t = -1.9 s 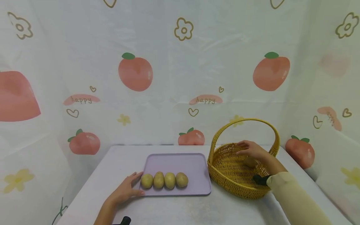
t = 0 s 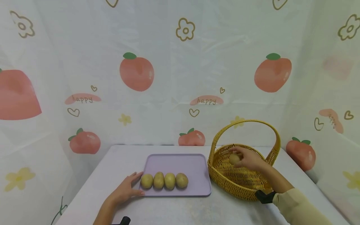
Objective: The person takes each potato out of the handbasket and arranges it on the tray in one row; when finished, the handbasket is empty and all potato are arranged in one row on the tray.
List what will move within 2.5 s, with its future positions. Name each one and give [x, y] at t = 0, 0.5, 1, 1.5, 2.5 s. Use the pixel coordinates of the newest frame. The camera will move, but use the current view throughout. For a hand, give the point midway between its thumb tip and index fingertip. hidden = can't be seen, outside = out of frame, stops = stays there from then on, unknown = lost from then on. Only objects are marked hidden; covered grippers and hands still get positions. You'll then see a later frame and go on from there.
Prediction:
yellow-brown potato: [234, 159] [225, 164] [208, 168] [194, 177] [194, 179]
right hand: [230, 160] [221, 164] [204, 170] [190, 179] [191, 181]

